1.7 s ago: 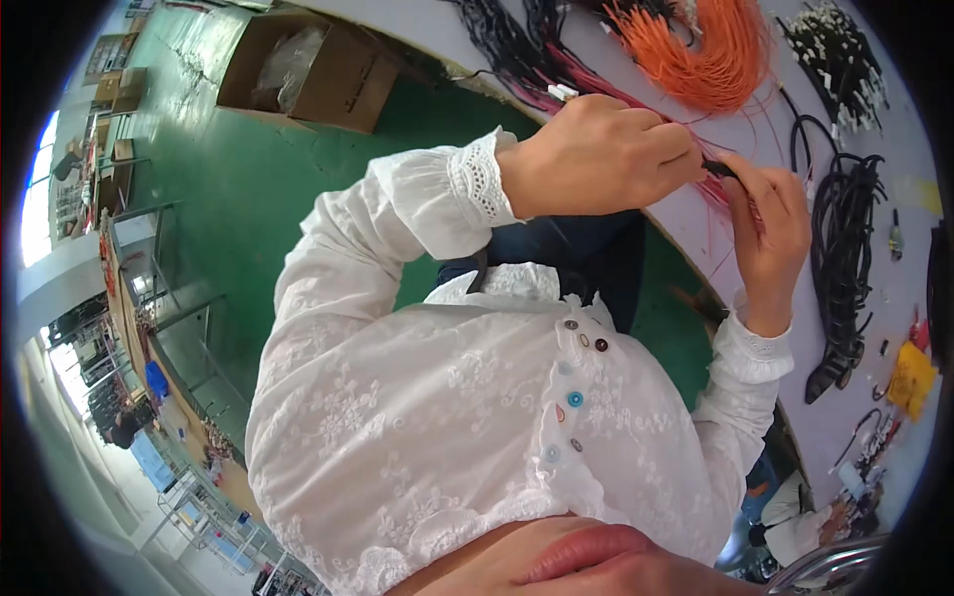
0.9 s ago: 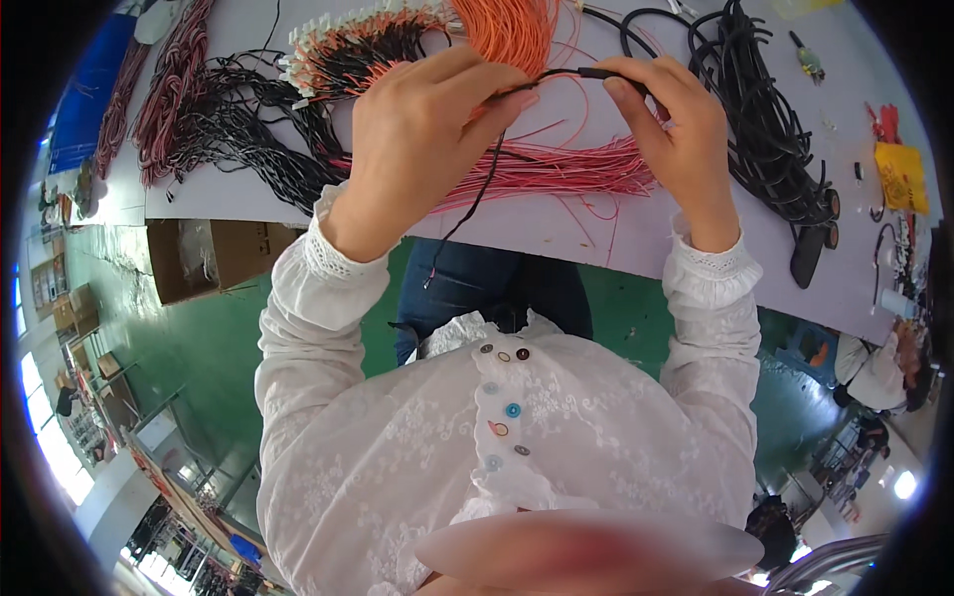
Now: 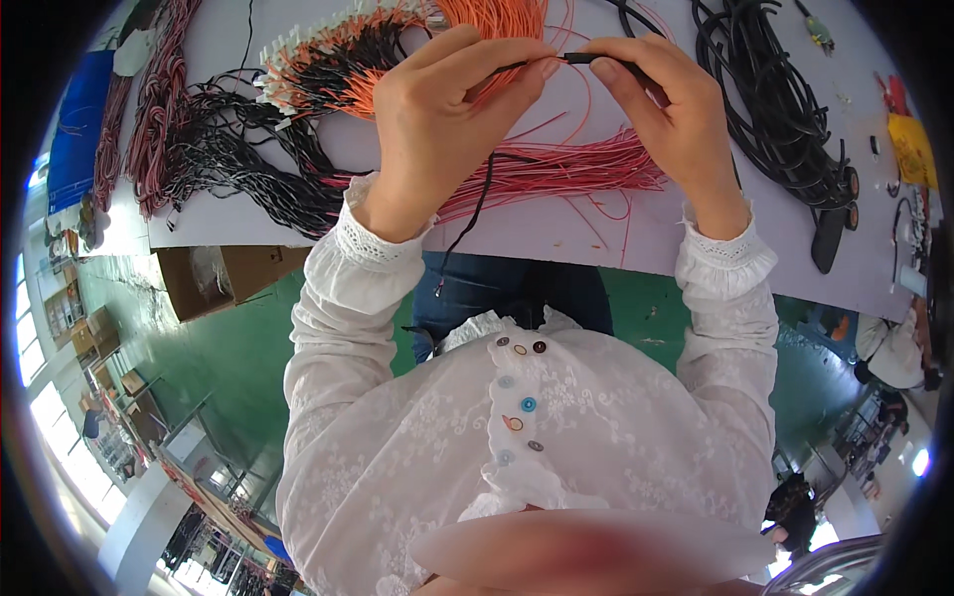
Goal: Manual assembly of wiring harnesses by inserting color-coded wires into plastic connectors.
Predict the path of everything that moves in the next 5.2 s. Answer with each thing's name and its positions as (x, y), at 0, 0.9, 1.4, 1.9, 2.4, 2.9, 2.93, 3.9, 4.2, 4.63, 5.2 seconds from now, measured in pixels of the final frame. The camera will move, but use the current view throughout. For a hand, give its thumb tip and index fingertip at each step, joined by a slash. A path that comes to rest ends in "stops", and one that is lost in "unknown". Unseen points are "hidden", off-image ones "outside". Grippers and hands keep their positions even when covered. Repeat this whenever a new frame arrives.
black sleeve tube: (641, 77) (656, 92) (650, 103) (742, 190) (745, 185) (735, 171) (728, 167) (726, 180) (725, 164) (731, 172) (721, 164)
orange, red and black wires with white connector: (490, 161) (535, 82) (525, 103) (524, 119) (516, 145) (570, 82) (557, 81) (532, 113) (531, 113) (538, 110) (565, 104)
left hand: (540, 73)/(535, 53) (549, 89)/(549, 68) (548, 86)/(551, 72) (546, 100)/(554, 84) (534, 76)/(543, 68) (548, 105)/(559, 85) (536, 97)/(544, 78) (548, 102)/(553, 89) (559, 103)/(561, 88) (562, 112)/(560, 97) (558, 113)/(565, 98)
right hand: (597, 71)/(589, 50) (602, 83)/(590, 60) (594, 90)/(583, 69) (583, 102)/(581, 78) (582, 101)/(579, 76) (599, 100)/(599, 77) (586, 100)/(584, 75) (600, 110)/(591, 87) (596, 109)/(585, 81) (603, 106)/(595, 82) (596, 112)/(585, 89)

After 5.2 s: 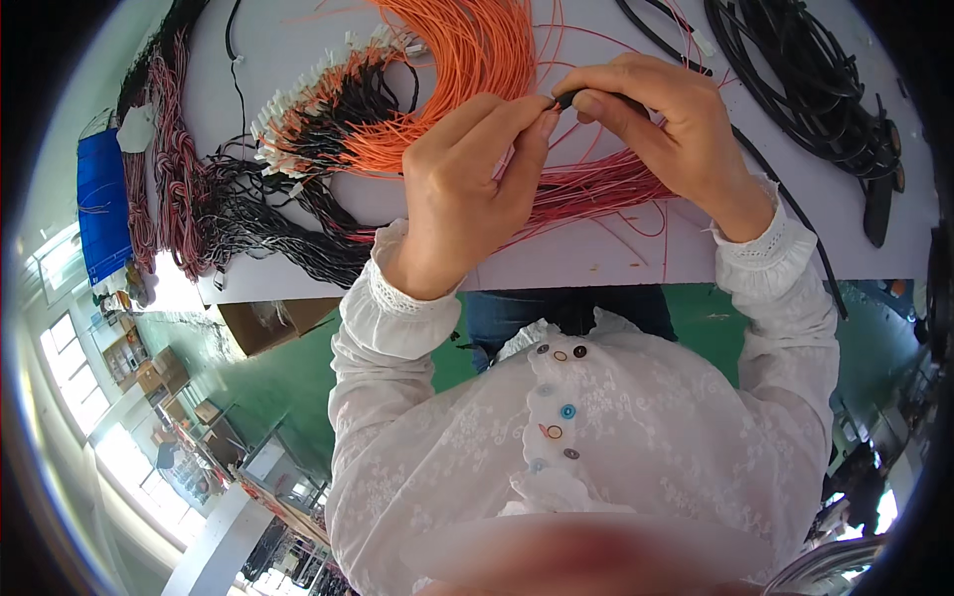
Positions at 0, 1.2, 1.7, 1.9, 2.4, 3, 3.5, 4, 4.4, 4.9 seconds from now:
black sleeve tube: (741, 139) (747, 145) (762, 155) (750, 137) (755, 135) (710, 126) (677, 104) (731, 158) (724, 223) (768, 354)
orange, red and black wires with white connector: (547, 109) (524, 130) (560, 102) (557, 109) (493, 144) (448, 252) (468, 294) (539, 352) (550, 382) (780, 358)
left hand: (543, 120)/(544, 103) (547, 123)/(545, 113) (551, 115)/(549, 101) (547, 121)/(549, 108) (529, 115)/(531, 125) (442, 130)/(442, 133) (451, 196)/(441, 182) (454, 240)/(448, 229) (507, 372)/(516, 364) (732, 343)/(756, 299)
right hand: (587, 107)/(566, 85) (583, 114)/(566, 85) (597, 109)/(582, 82) (592, 111)/(575, 83) (578, 124)/(567, 95) (569, 214)/(557, 175) (773, 306)/(768, 303) (808, 294)/(791, 299) (862, 318)/(839, 317) (793, 371)/(786, 371)

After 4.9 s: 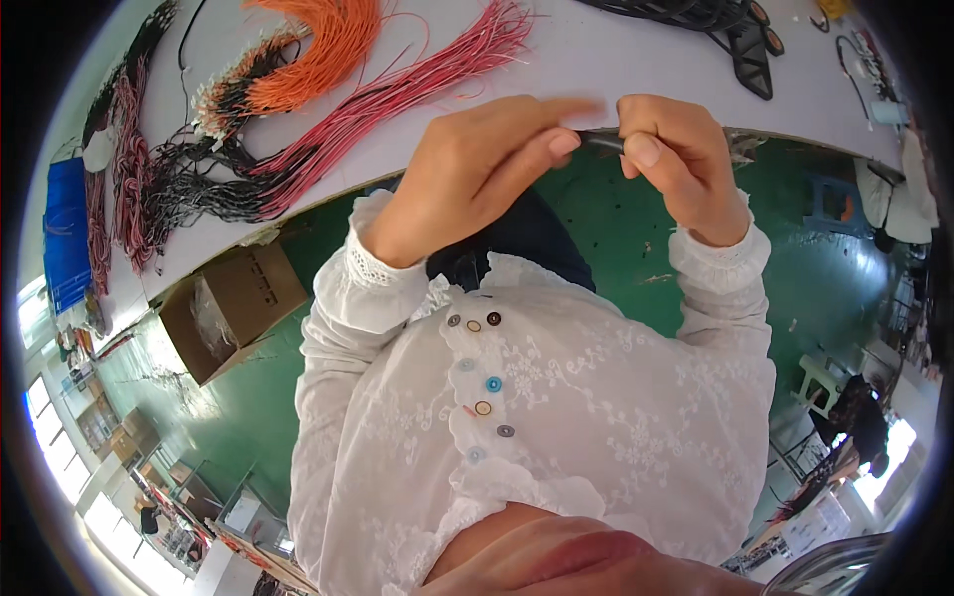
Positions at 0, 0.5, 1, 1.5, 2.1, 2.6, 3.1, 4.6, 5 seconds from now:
black sleeve tube: (596, 140) (544, 128) (517, 143) (514, 150) (519, 162) (551, 106) hidden (525, 33) (525, 37)
orange, red and black wires with white connector: (614, 140) (588, 118) (548, 139) (538, 154) (572, 150) (703, 18) hidden (429, 150) (460, 149)
left hand: (548, 141)/(547, 89) (520, 140)/(532, 132) (495, 142)/(528, 136) (486, 150)/(516, 143) (490, 154)/(532, 162) (472, 115)/(524, 107) (451, 226)/(464, 199) (436, 163)/(426, 155) (434, 150)/(458, 149)
right hand: (633, 140)/(642, 163) (615, 114)/(589, 129) (566, 133)/(550, 117) (560, 152)/(548, 133) (630, 134)/(593, 125) (684, 7)/(643, 13) unknown

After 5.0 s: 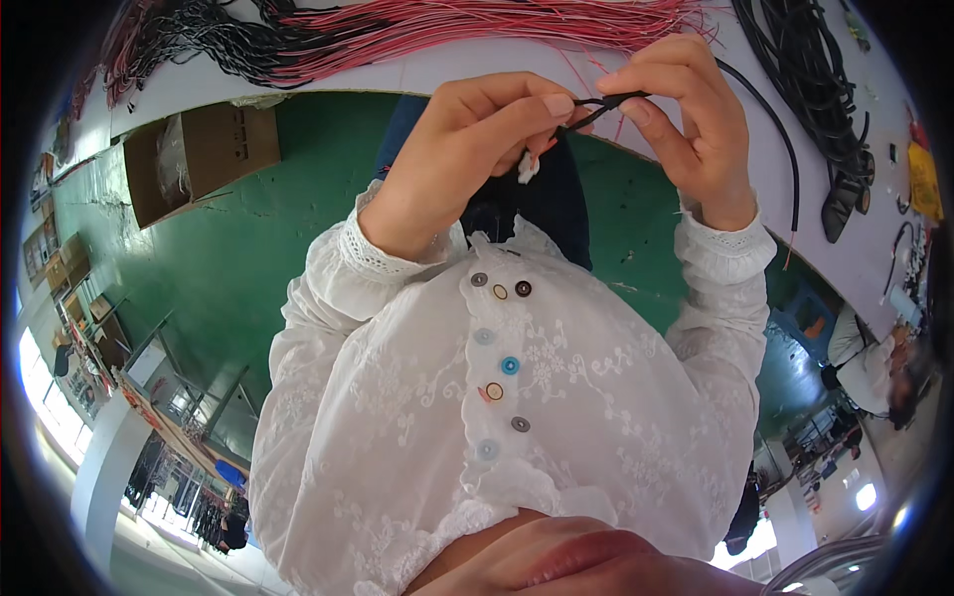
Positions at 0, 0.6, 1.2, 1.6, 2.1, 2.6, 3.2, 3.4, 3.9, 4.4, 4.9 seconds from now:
black sleeve tube: (730, 72) (730, 63) (725, 79) (733, 85) (649, 47) (650, 157) (469, 250) (440, 86) (474, 142) (496, 152) (479, 165)
orange, red and black wires with white connector: (581, 118) (568, 156) (553, 189) (556, 194) (413, 88) (427, 207) (475, 239) (467, 237) (681, 119) (592, 182) (529, 170)
left hand: (555, 101)/(576, 113) (576, 125)/(587, 131) (565, 138)/(575, 144) (555, 136)/(562, 157) (407, 93)/(436, 86) (394, 191)/(407, 171) (513, 133)/(534, 133) (432, 102)/(467, 94) (442, 138)/(461, 114) (516, 165)/(541, 108) (463, 169)/(495, 130)
right hand: (620, 105)/(611, 80) (609, 115)/(602, 82) (599, 143)/(589, 110) (593, 149)/(580, 118) (614, 119)/(651, 47) (774, 135)/(791, 158) (563, 181)/(549, 147) (604, 462)/(576, 462) (684, 124)/(632, 92) (584, 189)/(531, 147) (500, 176)/(499, 144)

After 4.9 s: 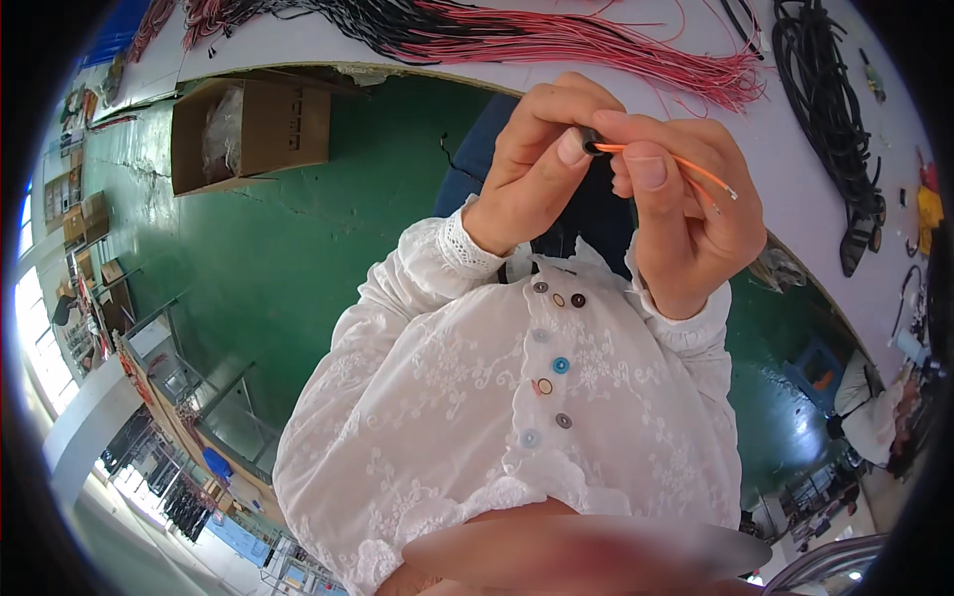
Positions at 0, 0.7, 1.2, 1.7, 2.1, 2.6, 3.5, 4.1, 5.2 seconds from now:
black sleeve tube: (590, 142) (593, 47) (745, 108) (758, 161) (812, 150) (785, 155) (756, 122) (789, 169) (801, 158)
orange, red and black wires with white connector: (634, 149) (696, 17) (625, 169) (597, 169) (596, 83) (554, 159) outside (606, 52) (715, 73)
left hand: (572, 146)/(604, 120) (619, 67)/(630, 29) (608, 147)/(642, 150) (584, 179)/(588, 170) (446, 125)/(456, 118) (444, 110)/(459, 115) outside (563, 30)/(574, 15) (699, 78)/(705, 61)
right hand: (607, 152)/(617, 122) (641, 86)/(644, 37) (862, 113)/(842, 81) (874, 166)/(871, 156) (860, 178)/(859, 184) (852, 184)/(834, 162) (808, 252)/(793, 241) (728, 138)/(724, 99) (762, 118)/(765, 88)

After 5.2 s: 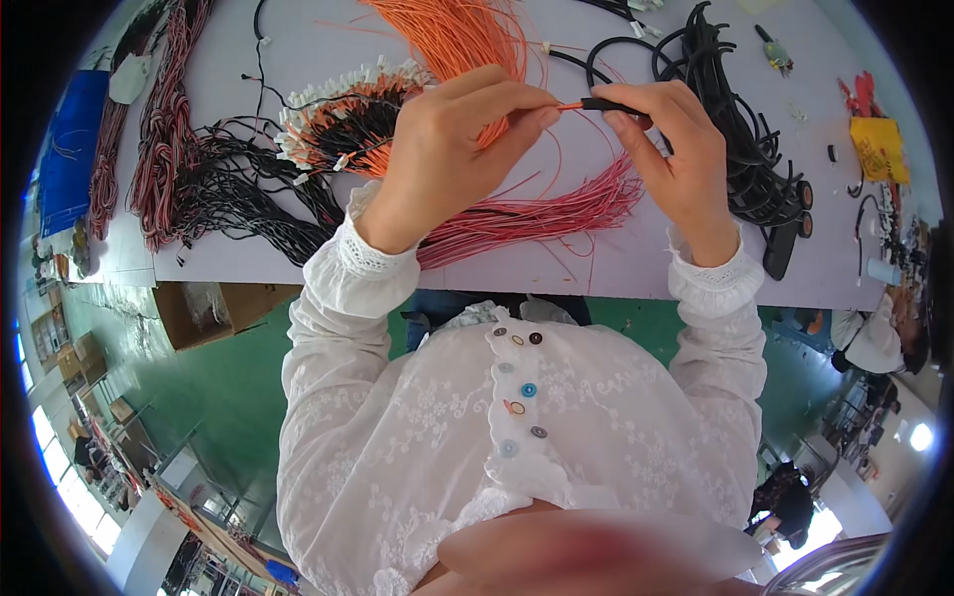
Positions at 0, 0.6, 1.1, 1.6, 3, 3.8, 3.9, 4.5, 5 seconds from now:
black sleeve tube: (659, 131) (651, 117) (657, 143) (652, 211) (644, 181) (652, 201) (653, 207) (655, 216) (658, 219)
orange, red and black wires with white connector: (555, 106) (534, 90) (539, 85) hidden (533, 93) hidden hidden hidden hidden
left hand: (543, 117)/(543, 100) (519, 102)/(520, 87) (530, 100)/(528, 76) (510, 90)/(501, 91) (525, 102)/(520, 86) (523, 91)/(522, 86) (515, 92)/(512, 84) (521, 93)/(516, 92) (504, 94)/(511, 83)
right hand: (614, 117)/(603, 92) (606, 111)/(595, 84) (598, 97)/(593, 77) (573, 101)/(568, 80) (581, 105)/(570, 78) (574, 98)/(568, 74) (571, 97)/(564, 75) (565, 104)/(555, 82) (560, 98)/(553, 78)

